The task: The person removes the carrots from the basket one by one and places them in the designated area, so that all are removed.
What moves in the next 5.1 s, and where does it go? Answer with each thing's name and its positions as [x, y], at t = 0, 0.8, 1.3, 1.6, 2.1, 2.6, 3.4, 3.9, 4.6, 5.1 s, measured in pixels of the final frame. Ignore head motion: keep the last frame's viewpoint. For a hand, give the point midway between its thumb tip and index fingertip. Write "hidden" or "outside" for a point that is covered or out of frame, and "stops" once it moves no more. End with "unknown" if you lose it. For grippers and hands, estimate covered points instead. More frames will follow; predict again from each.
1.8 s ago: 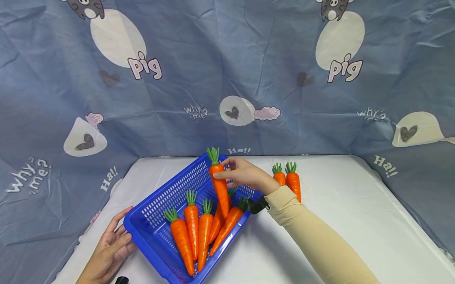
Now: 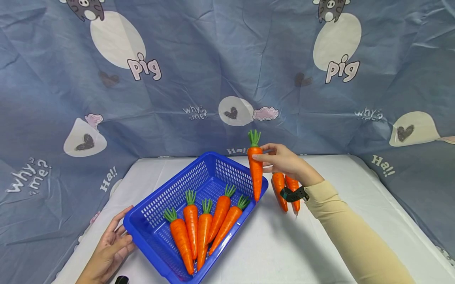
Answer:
orange toy carrot: [256, 168] [278, 171] [291, 173] [295, 174] [300, 177] [306, 180] [306, 188] stops
right hand: [251, 154] [273, 158] [286, 161] [290, 162] [294, 164] [301, 168] [301, 177] [300, 180] [301, 180] [303, 176]

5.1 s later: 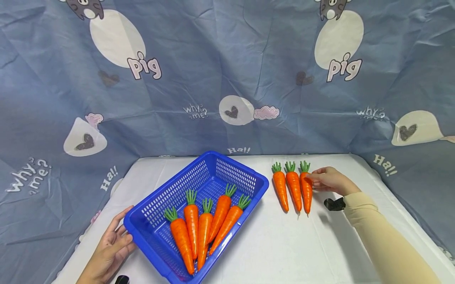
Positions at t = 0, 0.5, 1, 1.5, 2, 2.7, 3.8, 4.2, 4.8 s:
right hand: [304, 176] [302, 166] [284, 159] [263, 159] [244, 162] [226, 178] [216, 187] stops

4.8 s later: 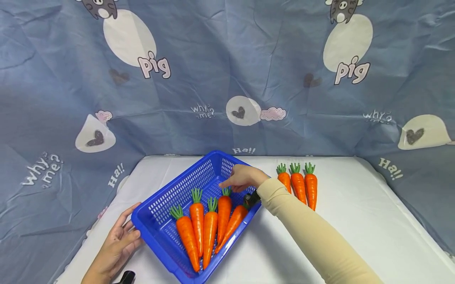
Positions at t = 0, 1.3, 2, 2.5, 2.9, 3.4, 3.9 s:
orange toy carrot: [224, 215] [224, 216] [224, 213] [225, 206] [225, 202] [226, 195] [231, 190]
right hand: [219, 185] [220, 193] [220, 191] [218, 191] [219, 191] [221, 185] [225, 176]

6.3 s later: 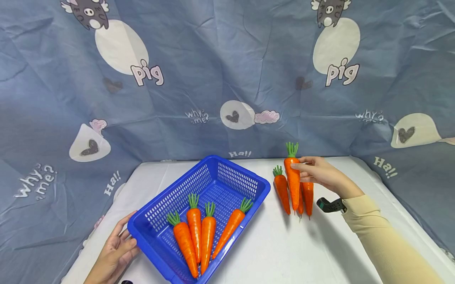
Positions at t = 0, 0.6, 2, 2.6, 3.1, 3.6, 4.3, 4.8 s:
orange toy carrot: [294, 179] [316, 184] [322, 195] [321, 193] [320, 191] stops
right hand: [288, 165] [310, 173] [316, 186] [316, 185] [316, 183] [323, 174] [295, 155] [263, 158]

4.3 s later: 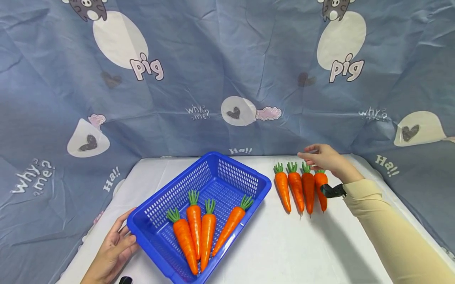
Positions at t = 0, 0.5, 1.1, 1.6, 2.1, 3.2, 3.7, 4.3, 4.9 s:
orange toy carrot: [231, 225] [231, 225] [231, 225] [231, 225] [231, 225] [231, 225] [227, 226] [228, 226] [221, 217]
right hand: [297, 153] [264, 156] [234, 171] [228, 185] [222, 192] [220, 195] [214, 195] [218, 203] [214, 199]

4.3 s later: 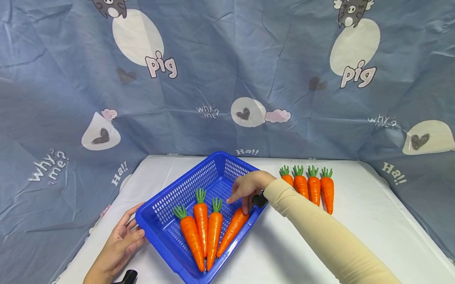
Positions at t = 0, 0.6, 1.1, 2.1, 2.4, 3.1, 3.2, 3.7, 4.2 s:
orange toy carrot: [235, 226] [228, 216] [227, 212] stops

